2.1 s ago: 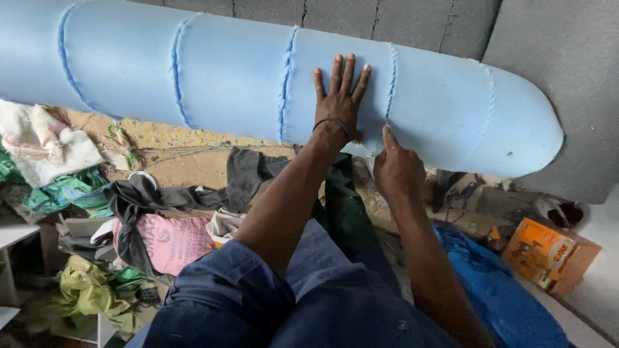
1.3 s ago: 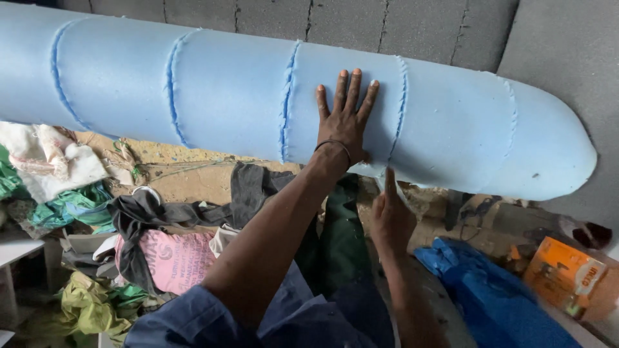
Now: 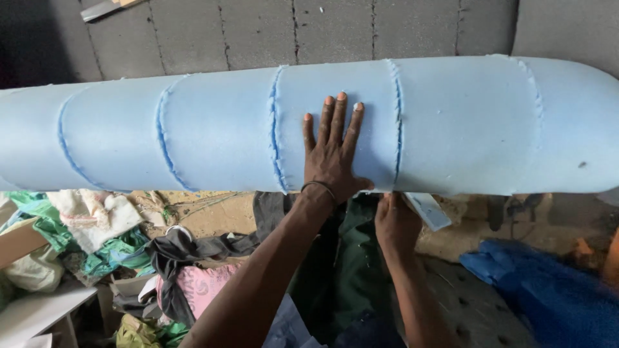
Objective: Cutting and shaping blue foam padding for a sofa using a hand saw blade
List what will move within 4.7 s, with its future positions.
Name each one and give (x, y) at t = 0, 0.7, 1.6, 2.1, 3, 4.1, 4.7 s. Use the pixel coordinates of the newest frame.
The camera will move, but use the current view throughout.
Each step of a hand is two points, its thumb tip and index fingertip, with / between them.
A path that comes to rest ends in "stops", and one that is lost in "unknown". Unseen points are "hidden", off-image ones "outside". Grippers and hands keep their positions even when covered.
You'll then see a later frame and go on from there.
thin metal hacksaw blade: hidden (396, 240) (564, 104) (544, 75) (550, 162) (547, 168) (538, 162)
left hand: (368, 189)/(360, 105) (373, 188)/(364, 106) (484, 151)/(452, 90) (521, 132)/(494, 82) (517, 132)/(493, 81) stops
right hand: (388, 194)/(392, 199) (402, 271)/(402, 273) (559, 166)/(564, 127) (548, 131)/(544, 96) (562, 216)/(554, 175) (564, 218)/(558, 180) (546, 201)/(540, 165)

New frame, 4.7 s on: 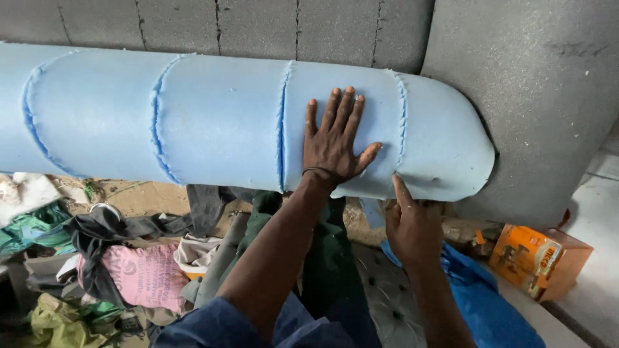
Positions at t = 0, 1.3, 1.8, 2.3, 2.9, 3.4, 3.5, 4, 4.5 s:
thin metal hacksaw blade: (396, 173) (392, 209) (389, 212) (385, 201) (382, 204) (395, 247) (419, 216) (412, 74) (427, 79)
left hand: (379, 144)/(361, 97) (379, 144)/(362, 97) (380, 143)/(363, 96) (378, 144)/(361, 96) (378, 144)/(363, 96) (380, 144)/(364, 96) (380, 144)/(364, 96) (377, 144)/(361, 95) (362, 139)/(358, 95)
right hand: (397, 207)/(397, 176) (389, 245)/(397, 216) (384, 249)/(390, 224) (381, 205)/(381, 204) (376, 209)/(379, 212) (388, 272)/(390, 269) (402, 243)/(400, 236) (394, 122)/(388, 126) (405, 129)/(400, 127)

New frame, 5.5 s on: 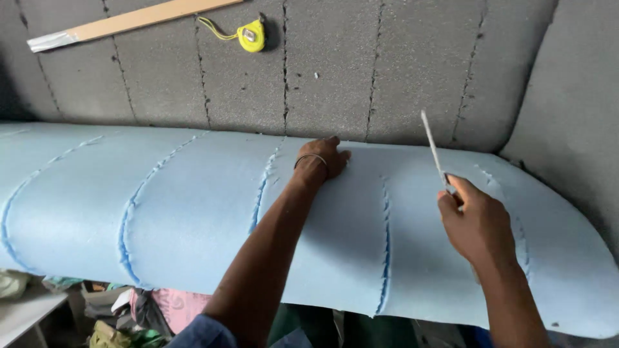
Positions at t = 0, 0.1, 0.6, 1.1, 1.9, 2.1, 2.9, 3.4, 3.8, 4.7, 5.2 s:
thin metal hacksaw blade: (434, 153) (414, 140) (380, 145) (372, 145) (379, 151) (383, 153) (385, 156) (376, 156) (376, 156) (379, 163) (386, 176)
left hand: (350, 153)/(336, 150) (350, 153)/(339, 148) (354, 151)/(345, 153) (356, 149)/(347, 152) (362, 149)/(351, 152) (361, 150)/(351, 153) (362, 146)/(355, 151) (377, 197)/(348, 172) (373, 198)/(346, 171) stops
right hand: (442, 195)/(446, 178) (425, 184)/(424, 158) (387, 159)/(379, 153) (380, 157)/(372, 153) (379, 148)/(369, 150) (382, 150)/(375, 149) (381, 155)/(374, 154) (386, 156)/(381, 158) (380, 155)/(371, 156) (378, 166)/(374, 162) (390, 178)/(386, 172)

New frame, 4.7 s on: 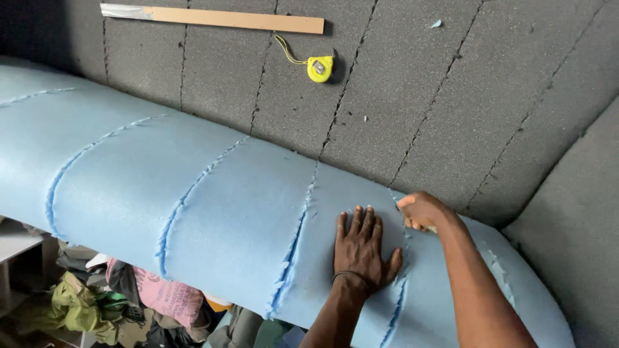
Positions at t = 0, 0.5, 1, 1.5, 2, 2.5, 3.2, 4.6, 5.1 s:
thin metal hacksaw blade: (400, 209) (410, 228) (418, 260) (438, 318) (512, 245) (473, 226) (459, 215) (479, 249) (506, 269)
left hand: (401, 252)/(378, 217) (404, 253)/(381, 220) (403, 252)/(380, 218) (405, 249)/(383, 217) (464, 274)/(425, 233) (458, 272)/(423, 232) (456, 273)/(424, 232) (452, 273)/(421, 234) (459, 274)/(425, 234)
right hand: (400, 212)/(395, 206) (414, 232)/(409, 223) (431, 268)/(414, 251) outside/(441, 329) (534, 272)/(516, 252) (483, 245)/(469, 246) (459, 216)/(452, 207) (487, 254)/(478, 241) (520, 280)/(499, 262)

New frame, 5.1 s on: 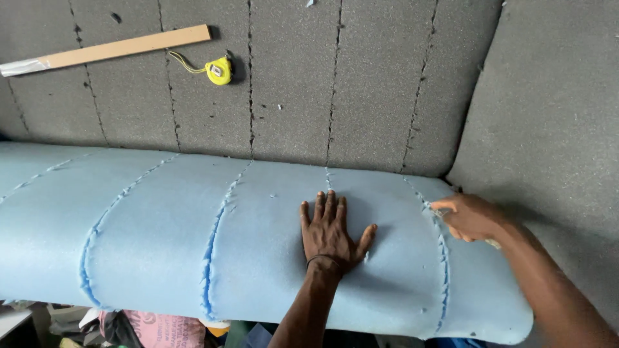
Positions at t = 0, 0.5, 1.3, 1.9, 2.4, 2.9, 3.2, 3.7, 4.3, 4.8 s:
thin metal hacksaw blade: (437, 213) (441, 225) (456, 266) (472, 314) (379, 190) (388, 187) (391, 188) (391, 185) stops
left hand: (373, 228)/(344, 199) (372, 227)/(342, 199) (372, 225)/(340, 196) (372, 224)/(339, 197) (365, 218)/(346, 198) (312, 234)/(306, 209) (251, 243)/(240, 213) (248, 245)/(220, 211) (241, 243)/(215, 208) (242, 243)/(217, 210)
right hand: (448, 220)/(432, 209) (449, 232)/(437, 220) (469, 278)/(442, 255) outside/(481, 317) (383, 242)/(385, 235) (384, 234)/(392, 235) (384, 235)/(393, 235) (383, 231)/(392, 233) (383, 227)/(392, 234) (383, 229)/(392, 229)

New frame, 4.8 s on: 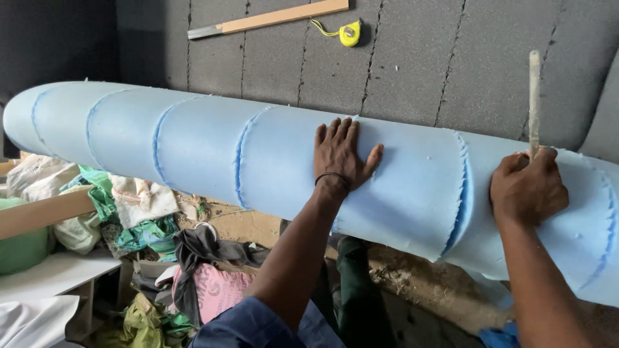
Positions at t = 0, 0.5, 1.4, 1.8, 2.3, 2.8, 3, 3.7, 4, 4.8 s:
thin metal hacksaw blade: (534, 106) (532, 107) (536, 123) (543, 122) (539, 122) (510, 83) (384, 92) (362, 108) (357, 108) (370, 128)
left hand: (380, 147)/(355, 123) (380, 147)/(355, 121) (374, 145)/(357, 123) (352, 139)/(345, 116) (314, 114)/(292, 105) (324, 107)/(300, 101) (323, 106)/(302, 103) stops
right hand: (525, 158)/(533, 160) (522, 159)/(534, 163) (527, 170)/(532, 178) (528, 169)/(529, 183) (524, 170)/(534, 177) (492, 136)/(496, 132) (391, 115)/(390, 101) (370, 112)/(368, 115) (368, 115)/(365, 118) (377, 127)/(372, 126)

